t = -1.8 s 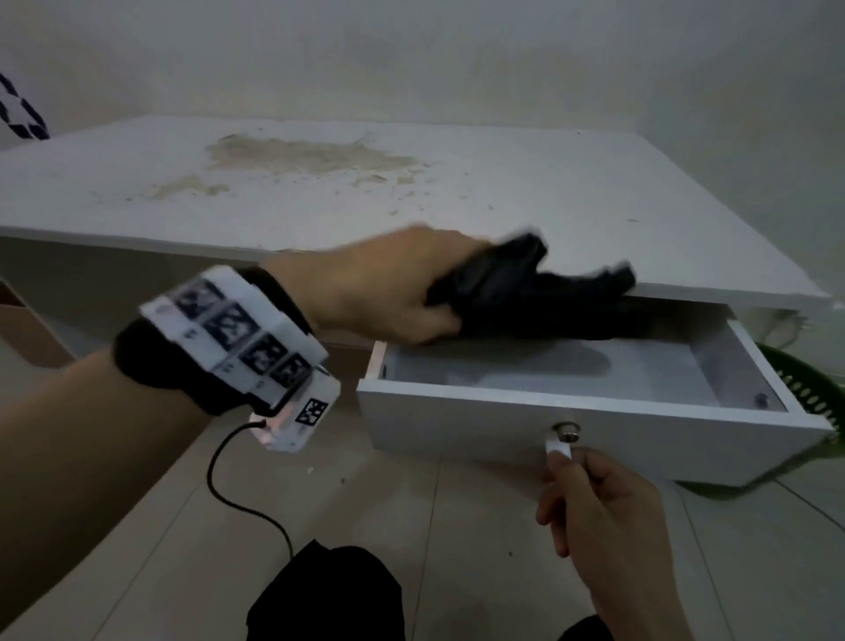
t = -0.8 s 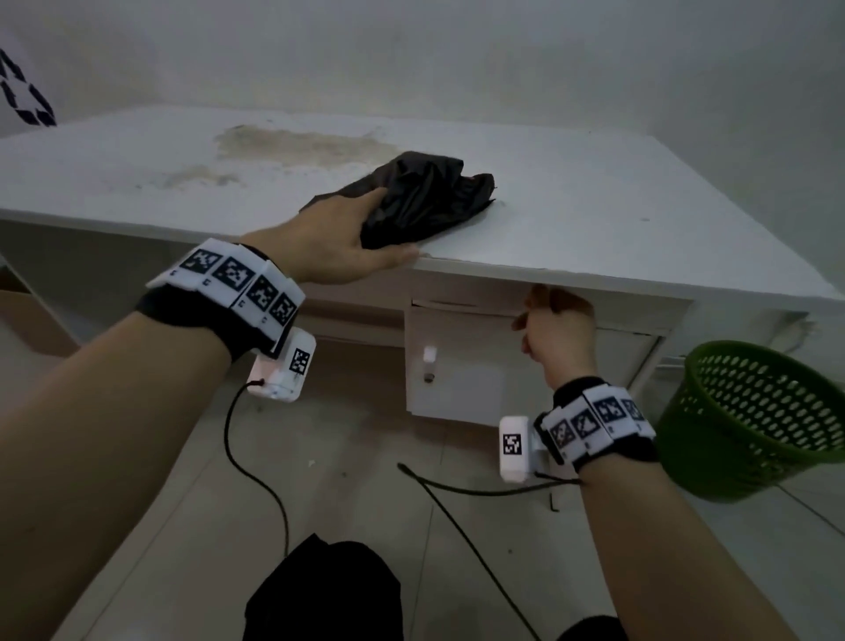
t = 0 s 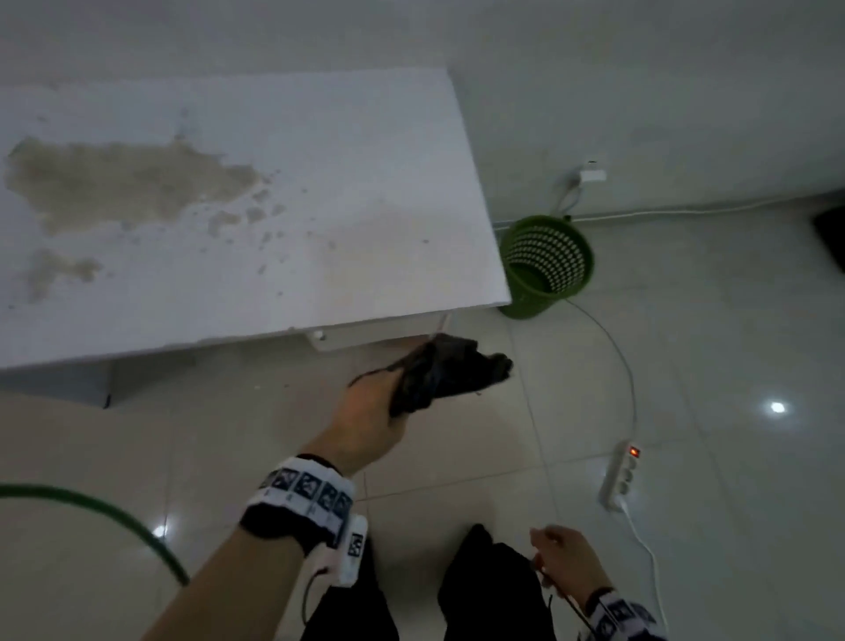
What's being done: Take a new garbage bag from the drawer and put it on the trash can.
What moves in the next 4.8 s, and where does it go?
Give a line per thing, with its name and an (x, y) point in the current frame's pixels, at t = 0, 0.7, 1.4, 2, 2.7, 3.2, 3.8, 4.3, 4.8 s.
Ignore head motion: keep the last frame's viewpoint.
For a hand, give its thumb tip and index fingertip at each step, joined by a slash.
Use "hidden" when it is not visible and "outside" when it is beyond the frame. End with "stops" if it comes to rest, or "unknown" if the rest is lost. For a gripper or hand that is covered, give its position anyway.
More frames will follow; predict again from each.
black garbage bag: (442, 370) (522, 415) (594, 219) (574, 224) (579, 228) (582, 212) (590, 236) (611, 189) (614, 194)
left hand: (406, 403)/(412, 396) (530, 411)/(503, 415) (594, 229)/(583, 231) (575, 236)/(566, 231) (576, 214)/(570, 204) (553, 193)/(550, 192) (569, 217)/(572, 218) (585, 214)/(565, 200) (514, 229)/(519, 224)
right hand: (533, 538)/(535, 559) (655, 303)/(651, 315) (621, 238)/(615, 250) (584, 232)/(581, 226) (584, 210)/(579, 206) (614, 185)/(620, 177) (599, 196)/(596, 195) (637, 159)/(625, 156) (666, 149)/(654, 146)

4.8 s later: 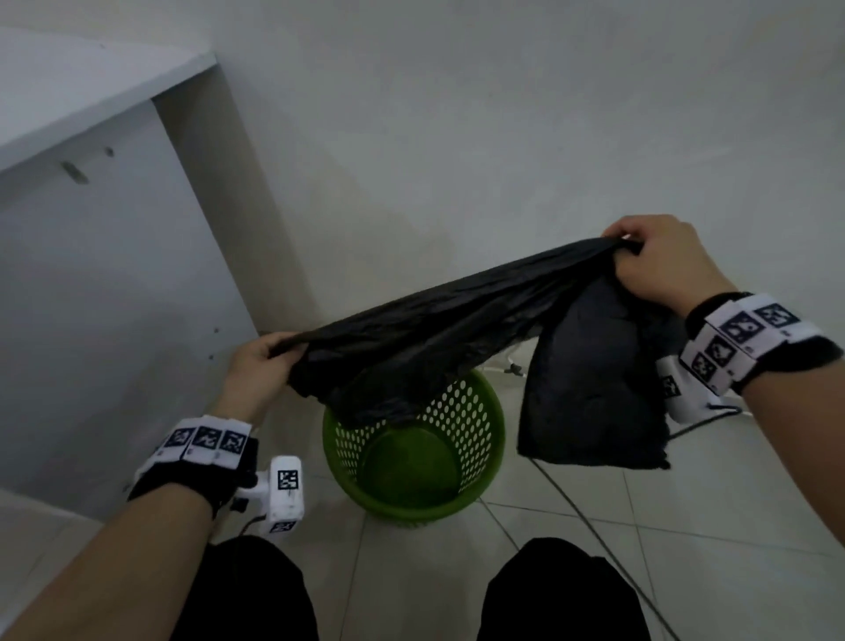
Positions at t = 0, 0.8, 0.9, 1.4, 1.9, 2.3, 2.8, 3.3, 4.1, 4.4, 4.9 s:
black garbage bag: (508, 324) (442, 407) (433, 388) (443, 370) (420, 370) (411, 401) (386, 449) (414, 455) (419, 432) (417, 441) (417, 426)
left hand: (302, 347)/(310, 339) (442, 320)/(445, 324) (410, 314)/(423, 320) (381, 326)/(337, 272) (434, 338)/(435, 322) (323, 338)/(329, 341) (339, 375)/(329, 378) (326, 372)/(330, 378) (344, 353)/(374, 336) (351, 370)/(368, 363) (338, 435)/(321, 444)
right hand: (623, 253)/(601, 248) (438, 339)/(439, 344) (477, 311)/(466, 315) (583, 242)/(563, 244) (426, 314)/(444, 306) (532, 401)/(523, 392) (492, 442)/(489, 438) (526, 385)/(525, 385) (520, 380)/(501, 378) (511, 404)/(487, 398) (510, 420)/(507, 435)

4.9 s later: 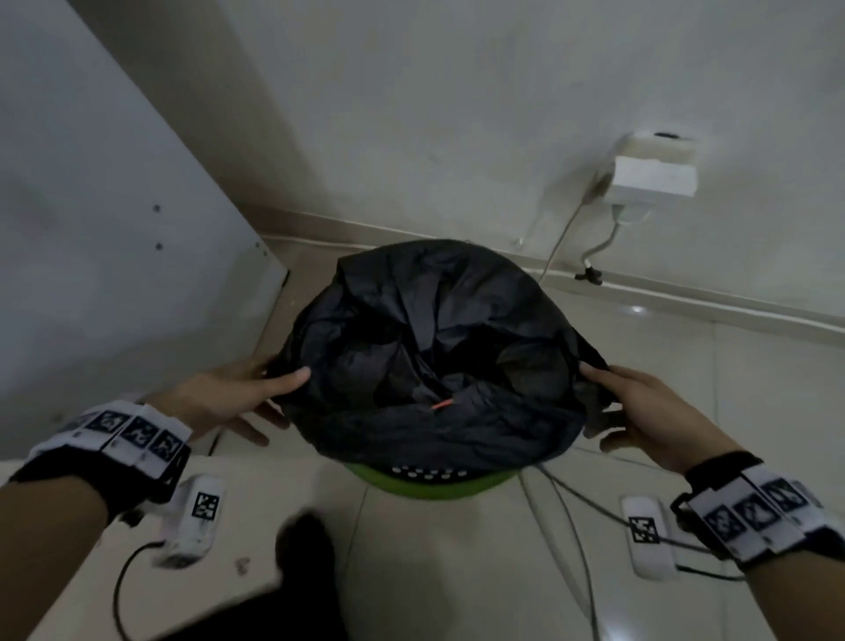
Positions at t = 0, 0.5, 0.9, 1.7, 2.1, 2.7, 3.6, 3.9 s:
black garbage bag: (438, 359) (446, 385) (441, 374) (441, 517) (427, 537) (425, 499) (420, 461) (411, 475)
green perforated trash can: (433, 436) (433, 436) (452, 458) (493, 508) (483, 517) (433, 479) (423, 459) (414, 472)
left hand: (316, 375)/(309, 371) (298, 477)/(275, 485) (288, 414)/(272, 386) (336, 458)/(368, 412) (339, 455)/(371, 410) (302, 432)/(328, 394) (331, 371)/(364, 307) (322, 388)/(324, 364)
right hand: (579, 366)/(569, 383) (610, 460)/(604, 428) (607, 456)/(625, 429) (424, 480)/(447, 407) (426, 429)/(461, 416) (506, 409)/(540, 395) (563, 387)/(525, 345) (557, 411)/(546, 402)

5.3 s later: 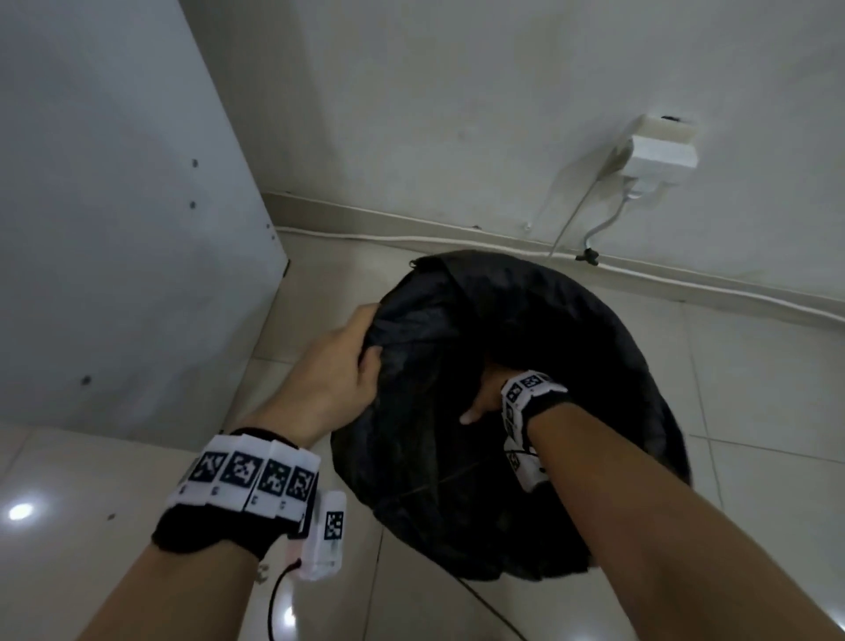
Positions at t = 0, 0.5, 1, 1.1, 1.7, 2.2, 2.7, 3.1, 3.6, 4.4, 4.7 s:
black garbage bag: (482, 410) (498, 430) (471, 372) (467, 369) (447, 393) (470, 312) (469, 301) (468, 306) (468, 298) (470, 287) (468, 282)
green perforated trash can: (502, 416) (514, 434) (473, 370) (470, 370) (453, 392) (476, 317) (478, 304) stops
left hand: (382, 341)/(393, 305) (409, 350)/(422, 309) (350, 311)/(357, 290) (339, 302)/(348, 284) (330, 341)/(335, 333) (387, 314)/(348, 253) (395, 358)/(398, 363) (419, 387)/(427, 385) (465, 402)/(486, 404) (484, 378)/(488, 368) (481, 378)/(488, 371)
right hand: (461, 424)/(476, 363) (440, 415)/(451, 372) (585, 230)/(578, 237) (577, 278)/(587, 303) (588, 355)/(568, 386) (581, 364)/(570, 358) (557, 394)/(566, 393) (565, 377)/(542, 370) (504, 399)/(490, 381) (513, 409)/(530, 399) (507, 396)/(494, 394)

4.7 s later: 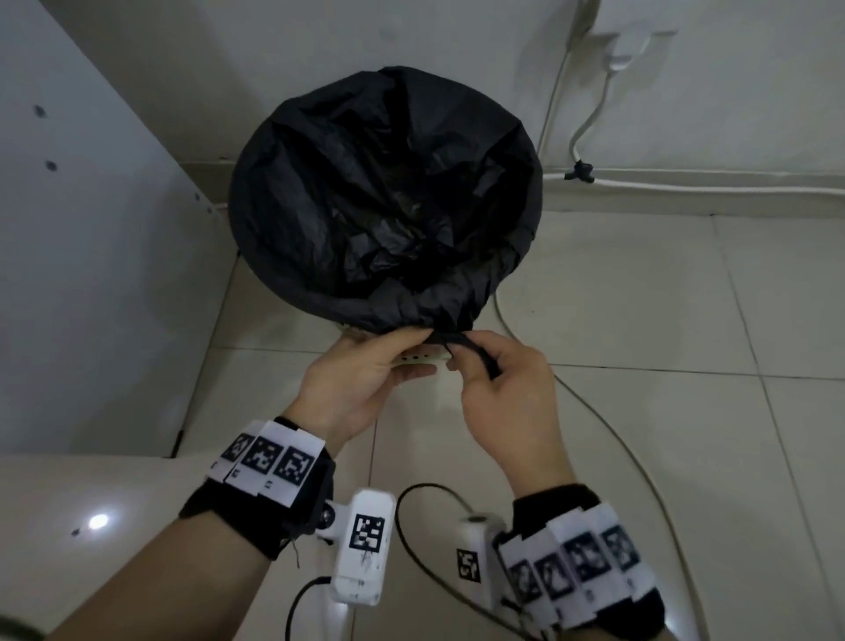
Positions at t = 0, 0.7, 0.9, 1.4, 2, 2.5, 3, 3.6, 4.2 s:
left hand: (427, 328)/(437, 318) (434, 327)/(437, 325) (439, 332)/(454, 333) (446, 329)/(448, 312) (453, 337)/(462, 323) (448, 328)/(455, 323) (449, 333)/(454, 329) (454, 337)/(463, 342) (443, 333)/(455, 336)
right hand: (463, 347)/(444, 345) (448, 343)/(447, 333) (472, 320)/(460, 347) (457, 348)/(459, 336) (460, 345)/(463, 354) (476, 331)/(472, 310) (458, 341)/(453, 351) (475, 348)/(453, 363) (464, 341)/(453, 345)

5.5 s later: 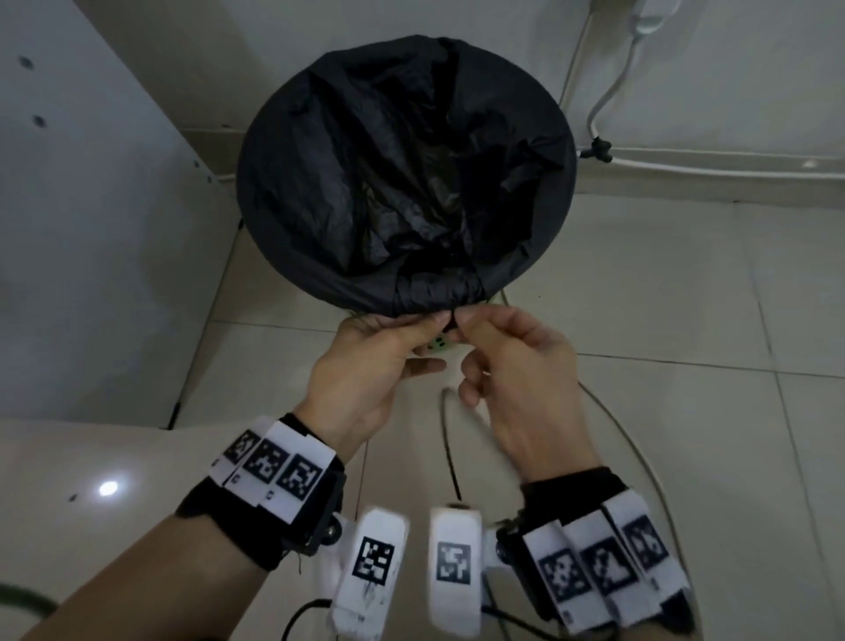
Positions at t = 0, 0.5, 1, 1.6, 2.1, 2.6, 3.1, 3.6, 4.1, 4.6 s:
black garbage bag: (407, 177) (417, 171) (420, 158) (414, 158) (408, 155) (423, 159) (409, 155) (378, 156) (364, 151) (387, 163)
green perforated trash can: (407, 198) (407, 198) (407, 198) (432, 176) (419, 174) (436, 173) (411, 172) (379, 178) (363, 174) (385, 183)
left hand: (447, 319)/(454, 318) (432, 322)/(441, 341) (448, 281)/(463, 268) (464, 289)/(473, 273) (453, 278)/(462, 268) (406, 286)/(423, 279) (368, 283)/(391, 255) (286, 204)/(221, 153) (248, 200)/(222, 161) (256, 194)/(251, 151)
right hand: (460, 319)/(459, 324) (476, 319)/(463, 328) (488, 294)/(485, 286) (493, 248)/(481, 253) (495, 248)/(476, 240) (496, 240)/(481, 244) (479, 244)/(470, 232) (466, 228)/(450, 224) (457, 217)/(441, 230) (480, 230)/(471, 237)

